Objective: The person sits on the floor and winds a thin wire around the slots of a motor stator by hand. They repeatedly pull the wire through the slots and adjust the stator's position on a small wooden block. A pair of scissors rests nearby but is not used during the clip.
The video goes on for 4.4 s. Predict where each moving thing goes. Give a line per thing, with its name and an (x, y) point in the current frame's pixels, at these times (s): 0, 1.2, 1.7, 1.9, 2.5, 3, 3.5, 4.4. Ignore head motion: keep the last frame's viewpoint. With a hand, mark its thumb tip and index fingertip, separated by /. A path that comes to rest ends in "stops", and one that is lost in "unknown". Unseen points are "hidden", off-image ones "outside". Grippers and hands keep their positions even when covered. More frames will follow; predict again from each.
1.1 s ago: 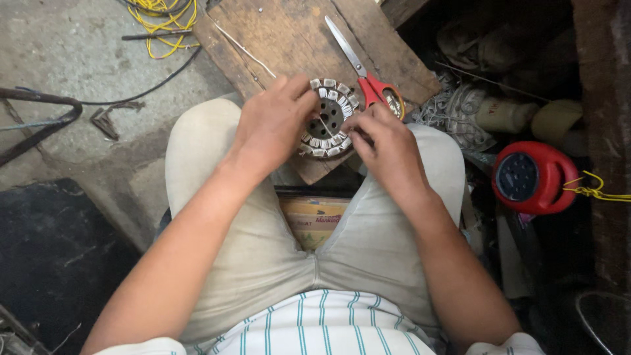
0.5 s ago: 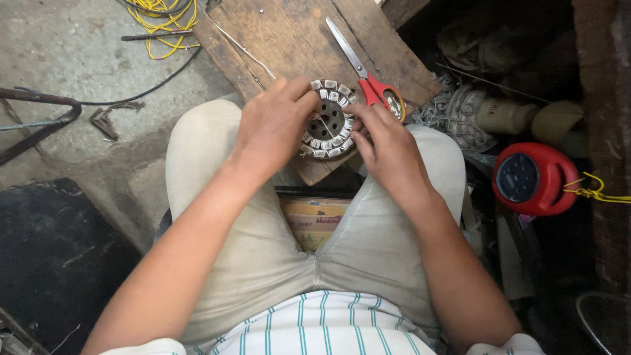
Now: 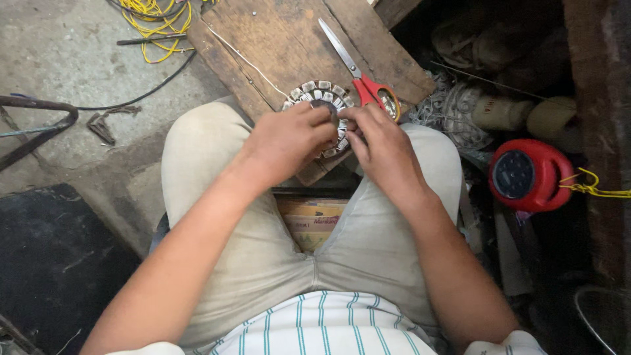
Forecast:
left hand: (322, 147)/(329, 139) (322, 145)/(325, 133) (329, 149)/(332, 131) (326, 134)/(323, 120) (321, 139)/(322, 127) (330, 148)/(329, 131) (325, 153)/(327, 140) (313, 128)/(314, 116)

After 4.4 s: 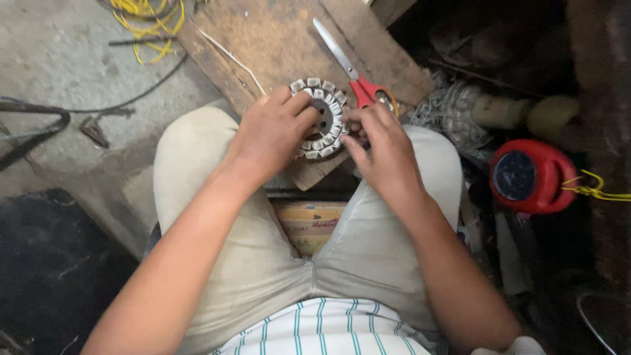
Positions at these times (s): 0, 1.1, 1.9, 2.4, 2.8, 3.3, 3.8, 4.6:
round motor stator with white coils: (312, 119) (313, 104) (312, 100) (319, 100) (324, 109) stops
thin white wire: (260, 88) (261, 87) (265, 86) (257, 63) (279, 78) stops
left hand: (311, 132)/(312, 120) (293, 128)/(284, 119) (302, 113)/(286, 120) (306, 89)/(303, 68) (312, 113)/(317, 95) (308, 121)/(316, 107) (308, 118)/(316, 103) (308, 125)/(313, 110)
right hand: (344, 140)/(345, 119) (344, 186)/(321, 171) (332, 181)/(326, 171) (338, 140)/(343, 128) (346, 141)/(349, 130) (342, 149)/(344, 135) (347, 146)/(352, 137) (347, 148)/(352, 138)

